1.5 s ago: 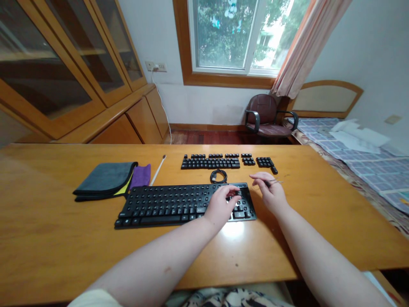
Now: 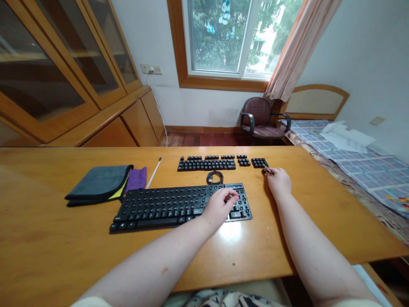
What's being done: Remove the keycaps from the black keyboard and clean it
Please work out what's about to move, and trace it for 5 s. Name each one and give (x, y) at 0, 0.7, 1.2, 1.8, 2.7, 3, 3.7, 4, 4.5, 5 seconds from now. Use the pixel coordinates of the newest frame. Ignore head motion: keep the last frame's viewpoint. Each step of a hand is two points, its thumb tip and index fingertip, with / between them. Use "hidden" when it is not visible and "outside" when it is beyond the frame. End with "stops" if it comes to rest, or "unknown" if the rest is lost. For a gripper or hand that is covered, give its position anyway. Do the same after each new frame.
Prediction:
black-handled wire keycap puller: (270, 171) (271, 172) (269, 173) (262, 174) (264, 172) (264, 171) (269, 170) (269, 168) (277, 168) (282, 165)
right hand: (268, 172)/(266, 170) (267, 172)/(267, 173) (266, 172)/(267, 171) (259, 172)/(258, 170) (261, 173)/(262, 172) (260, 172)/(262, 171) (263, 171)/(265, 171) (263, 170)/(266, 169) (273, 166)/(273, 167) (276, 163)/(270, 165)

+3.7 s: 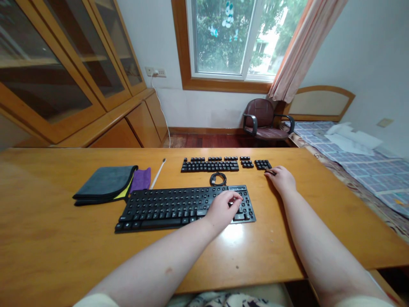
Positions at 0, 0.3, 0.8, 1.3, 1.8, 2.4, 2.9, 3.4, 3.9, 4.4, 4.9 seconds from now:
black-handled wire keycap puller: (272, 172) (273, 171) (281, 170) (286, 168) (247, 195) (247, 209) (257, 186) (252, 189) (252, 191) (252, 188) (255, 184)
small black keycap: hidden hidden hidden hidden hidden hidden (243, 199) (234, 194) (233, 194) (235, 193) (241, 195)
left hand: (239, 200)/(242, 201) (239, 201)/(242, 201) (239, 201)/(242, 201) (239, 203)/(243, 200) (249, 218)/(236, 190) (248, 218)/(239, 193) (246, 213)/(240, 191) (235, 197)/(237, 191) (233, 195)/(235, 191) (235, 196)/(237, 191) (238, 200)/(242, 192)
right hand: (266, 173)/(268, 173) (266, 172)/(269, 171) (277, 168)/(276, 169) (280, 165)/(274, 167) (237, 199)/(238, 205) (234, 214)/(238, 215) (246, 184)/(244, 194) (239, 192)/(239, 191) (239, 194)/(237, 191) (238, 193)/(238, 191) (244, 184)/(243, 190)

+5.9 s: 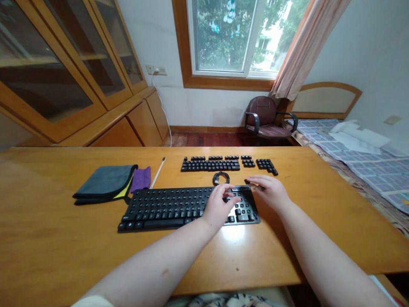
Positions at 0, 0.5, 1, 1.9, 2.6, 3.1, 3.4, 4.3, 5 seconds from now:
black-handled wire keycap puller: (259, 186) (275, 172) (273, 170) (252, 193) (249, 210) (246, 201) (257, 189) (252, 189) (253, 187)
small black keycap: (247, 182) (267, 174) (265, 171) stops
small black keycap: hidden hidden hidden hidden hidden hidden (244, 204) (233, 194) (234, 192)
left hand: (237, 199)/(234, 188) (234, 195)/(236, 191) (234, 194)/(236, 192) (230, 192)/(235, 190) (243, 221)/(247, 196) (248, 228)/(244, 196) (248, 226)/(245, 194) (236, 197)/(239, 190) (237, 199)/(238, 188)
right hand: (252, 185)/(246, 181) (269, 175)/(269, 174) (268, 172)/(267, 170) (243, 194)/(245, 203) (236, 218)/(236, 215) (235, 207)/(236, 210) (245, 190)/(244, 201) (241, 193)/(237, 190) (241, 192)/(240, 191)

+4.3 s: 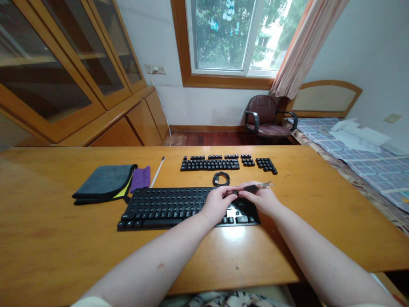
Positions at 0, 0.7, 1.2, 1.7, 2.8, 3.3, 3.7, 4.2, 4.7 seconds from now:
black-handled wire keycap puller: (252, 188) (252, 186) (253, 185) (263, 180) (268, 173) (268, 171) (279, 170) (264, 204) (255, 221)
small black keycap: (233, 193) (234, 191) (237, 193) (248, 179) (261, 172) stops
left hand: (236, 197)/(239, 189) (236, 198)/(238, 187) (237, 199)/(241, 186) (234, 196)/(236, 190) (234, 193)/(234, 186) (234, 193)/(234, 186) (242, 205)/(243, 194) (255, 227)/(253, 207) (251, 226)/(253, 213)
right hand: (241, 192)/(237, 190) (241, 191)/(239, 190) (241, 190)/(240, 189) (258, 174)/(247, 181) (263, 173)/(262, 172) (263, 171)/(262, 170) (273, 167)/(267, 170) (253, 202)/(261, 216) (245, 224)/(251, 228)

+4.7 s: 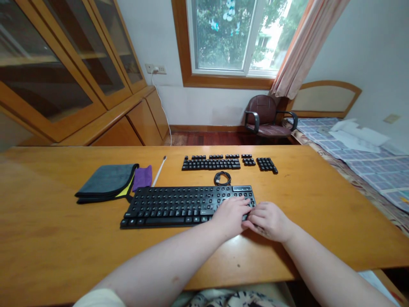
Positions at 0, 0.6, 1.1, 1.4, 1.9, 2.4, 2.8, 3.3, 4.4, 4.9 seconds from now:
black-handled wire keycap puller: (256, 219) (261, 201) (268, 191) (263, 195) (262, 198) (258, 191) (255, 204) (286, 176) (279, 172) (257, 200)
small black keycap: hidden hidden (248, 202) (243, 198) (244, 200) (244, 200) (239, 197) (275, 171) (271, 173) (271, 172)
left hand: (252, 224)/(254, 211) (255, 223)/(254, 213) (251, 212)/(248, 201) (244, 203)/(245, 198) (245, 206)/(247, 200) (244, 203)/(247, 198) (242, 201)/(241, 196) (241, 199)/(243, 196) (241, 198)/(243, 199) (249, 221)/(250, 193)
right hand: (246, 222)/(251, 227) (248, 201)/(251, 211) (259, 185)/(254, 193) (252, 192)/(249, 197) (248, 196)/(247, 199) (258, 181)/(248, 192) (247, 204)/(240, 198) (275, 174)/(274, 171) (273, 171)/(273, 169) (255, 193)/(251, 206)

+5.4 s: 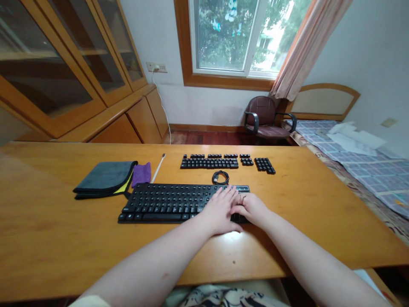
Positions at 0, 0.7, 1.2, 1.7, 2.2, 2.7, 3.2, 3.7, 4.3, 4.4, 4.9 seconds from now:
black-handled wire keycap puller: (242, 202) (244, 222) (250, 213) (263, 189) (251, 196) (252, 194) (269, 180) (270, 176) (270, 178) stops
wide black keycap: hidden hidden hidden (246, 197) (240, 199) (238, 200) (258, 178) (263, 175) stops
left hand: (245, 235)/(241, 191) (241, 220)/(240, 194) (244, 221)/(242, 195) (240, 209)/(239, 208) (240, 206)/(241, 203) (238, 204)/(238, 198) (238, 203)/(236, 193) (237, 201)/(235, 194) stops
right hand: (229, 210)/(232, 212) (232, 224)/(236, 224) (239, 211)/(239, 218) (255, 186)/(248, 193) (241, 198)/(238, 201) (240, 206)/(238, 198) (262, 180)/(257, 177) (266, 175)/(265, 175) (265, 178)/(264, 173) stops

